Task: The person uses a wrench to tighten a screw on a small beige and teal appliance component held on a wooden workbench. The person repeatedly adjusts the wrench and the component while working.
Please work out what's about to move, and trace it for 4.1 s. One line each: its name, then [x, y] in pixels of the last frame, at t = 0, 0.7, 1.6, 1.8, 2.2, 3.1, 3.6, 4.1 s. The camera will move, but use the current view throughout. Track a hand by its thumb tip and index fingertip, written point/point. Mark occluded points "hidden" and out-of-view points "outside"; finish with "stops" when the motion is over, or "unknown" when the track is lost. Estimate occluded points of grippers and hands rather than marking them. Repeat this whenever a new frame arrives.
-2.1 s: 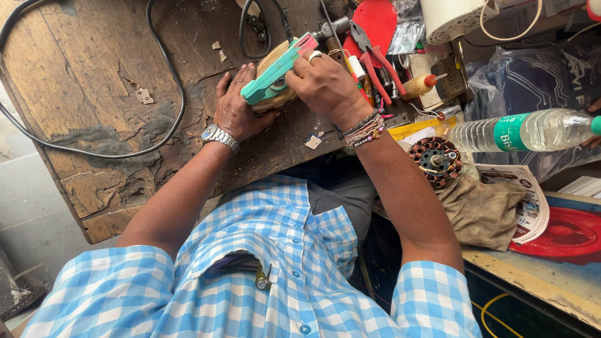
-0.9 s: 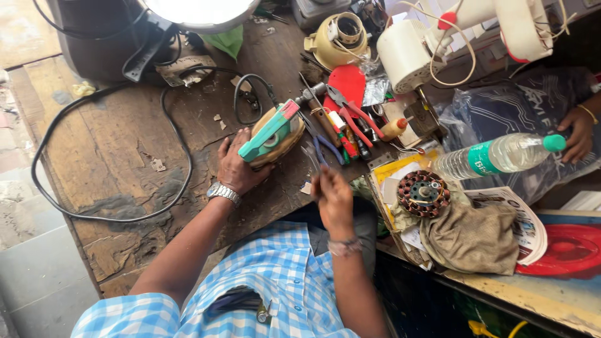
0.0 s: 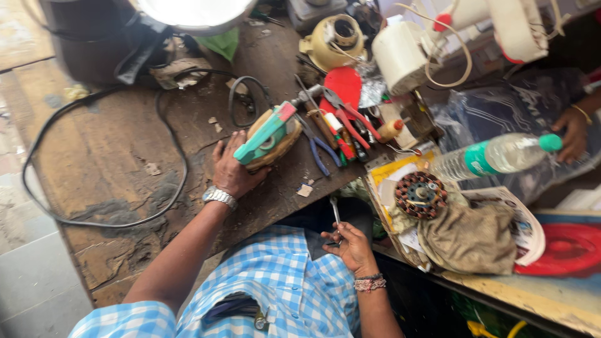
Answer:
small silver open-ended wrench: [336, 215] [339, 219] [330, 242] [334, 245] [294, 223] [291, 204] [323, 147] [294, 173]
right hand: [343, 227]/[338, 227] [343, 230]/[338, 230] [336, 254]/[336, 253] [335, 261]/[335, 259] [304, 238]/[303, 235] [313, 228]/[308, 224] [363, 179]/[360, 177] [308, 182]/[309, 177]

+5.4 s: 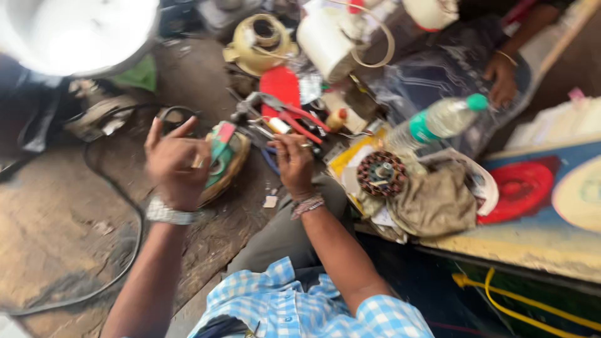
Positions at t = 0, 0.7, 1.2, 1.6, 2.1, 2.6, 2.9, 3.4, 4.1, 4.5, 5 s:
small silver open-ended wrench: [266, 134] [268, 130] [267, 131] [267, 127] [299, 109] [265, 140] [265, 141] [262, 141] [242, 148] [219, 155] [211, 157]
beige and teal electric iron: [221, 161] [221, 161] [221, 161] [221, 161] [216, 150] [217, 146] [218, 146] [215, 145] [210, 149] stops
left hand: [212, 137]/[197, 133] [203, 147]/[181, 130] [87, 97]/[136, 85] [176, 178]/[161, 146] [224, 181]/[193, 146] [223, 184]/[201, 149] [223, 183]/[201, 148] [222, 183]/[200, 148] [219, 188]/[185, 148] stops
right hand: [280, 136]/[279, 131] [280, 132]/[278, 128] [279, 134]/[276, 129] [278, 133]/[276, 127] [310, 126]/[308, 117] [272, 140]/[272, 134] [271, 143]/[270, 137] [269, 143]/[268, 137] [259, 155]/[255, 145] [235, 160]/[222, 155] [221, 153]/[217, 151]

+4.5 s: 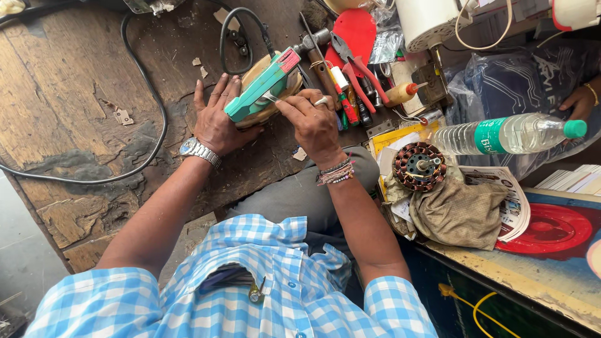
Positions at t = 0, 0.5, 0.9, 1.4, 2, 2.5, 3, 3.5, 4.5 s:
small silver open-ended wrench: [275, 100] [267, 99] [277, 93] [271, 94] [267, 105] [256, 105] [273, 103] [273, 96] hidden
left hand: [259, 133]/[237, 80] [259, 132]/[238, 79] [258, 132]/[238, 78] [258, 133]/[239, 78] [258, 129]/[238, 79] [248, 118]/[237, 78] [257, 131]/[236, 78] stops
right hand: [289, 111]/[279, 101] [279, 98]/[275, 94] [280, 97]/[282, 90] [281, 99]/[282, 97] [272, 123]/[270, 107] [248, 115]/[253, 111] [285, 118]/[279, 104] [285, 102]/[282, 95] [263, 99]/[271, 103]

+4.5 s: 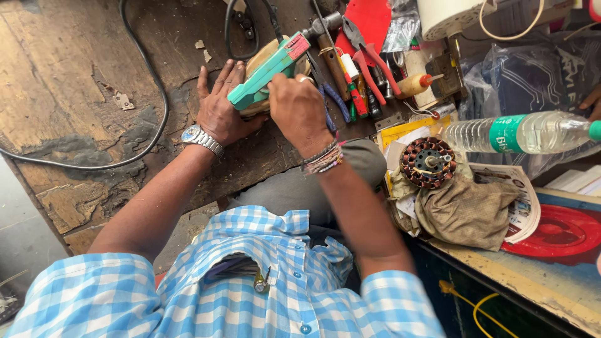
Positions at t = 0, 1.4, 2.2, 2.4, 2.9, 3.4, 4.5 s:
small silver open-ended wrench: hidden [274, 95] [260, 97] [258, 99] [254, 101] [259, 105] [273, 97]
left hand: [262, 121]/[244, 66] [262, 114]/[243, 61] [259, 108]/[241, 62] [258, 106]/[243, 62] [253, 108]/[243, 62] [258, 113]/[240, 62] [264, 116]/[241, 63]
right hand: [269, 87]/[278, 92] [281, 115]/[277, 97] [254, 118]/[257, 101] [251, 118]/[254, 102] [239, 118]/[250, 116] [255, 117]/[260, 110] [277, 117]/[267, 104]

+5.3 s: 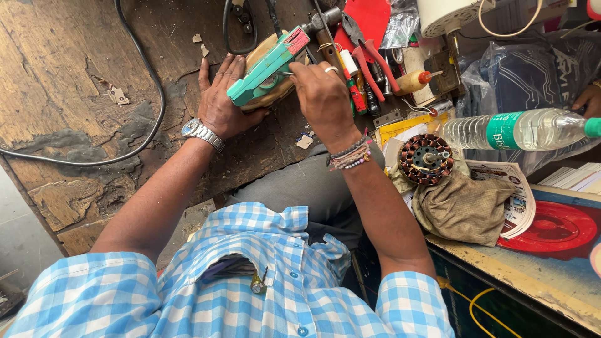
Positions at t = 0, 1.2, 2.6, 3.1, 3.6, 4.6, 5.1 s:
left hand: [264, 114]/[243, 57] [264, 116]/[242, 58] [261, 115]/[242, 58] [251, 127]/[227, 69] [248, 127]/[220, 71] [252, 128]/[222, 71] [263, 116]/[239, 63]
right hand: [292, 78]/[294, 63] [282, 76]/[287, 57] [276, 71]/[286, 89] [300, 86]/[302, 74] [293, 78]/[298, 67] [281, 77]/[293, 73] [276, 76]/[297, 84]

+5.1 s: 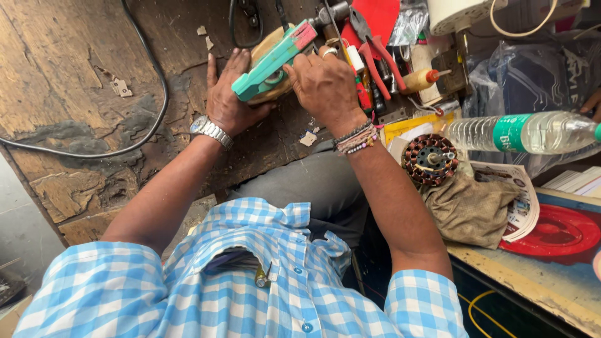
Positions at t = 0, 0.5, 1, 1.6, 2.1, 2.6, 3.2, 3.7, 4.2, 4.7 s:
small silver open-ended wrench: [293, 65] [292, 65] [292, 65] [282, 73] [269, 79] [277, 76] [288, 72] [282, 71] [273, 77] [266, 81]
right hand: [283, 66]/[303, 74] [290, 60]/[299, 80] [287, 69]/[304, 70] [281, 72]/[293, 67] [272, 70]/[293, 72] [261, 73]/[280, 88] [286, 78]/[286, 65] [279, 74]/[278, 63] [270, 73]/[293, 68] [266, 67]/[287, 76]

